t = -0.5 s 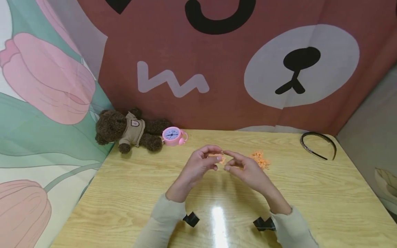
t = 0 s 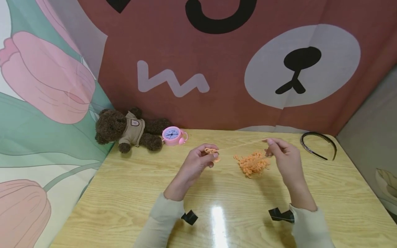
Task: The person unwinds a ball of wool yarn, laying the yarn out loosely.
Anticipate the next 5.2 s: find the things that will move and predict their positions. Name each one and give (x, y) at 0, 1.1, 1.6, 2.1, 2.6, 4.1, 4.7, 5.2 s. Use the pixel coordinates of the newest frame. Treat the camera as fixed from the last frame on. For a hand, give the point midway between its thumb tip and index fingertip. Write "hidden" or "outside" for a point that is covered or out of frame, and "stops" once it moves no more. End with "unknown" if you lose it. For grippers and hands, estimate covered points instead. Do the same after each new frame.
orange wool yarn: (213, 154) (212, 153) (219, 159) (216, 152) (211, 148) (224, 153) (252, 141) (261, 145)
left hand: (220, 152) (218, 148) (222, 152) (215, 148) (209, 145) (211, 147) (205, 143) (200, 141)
right hand: (267, 140) (302, 138) (229, 162) (283, 139) (330, 140) (240, 158) (300, 138) (334, 143)

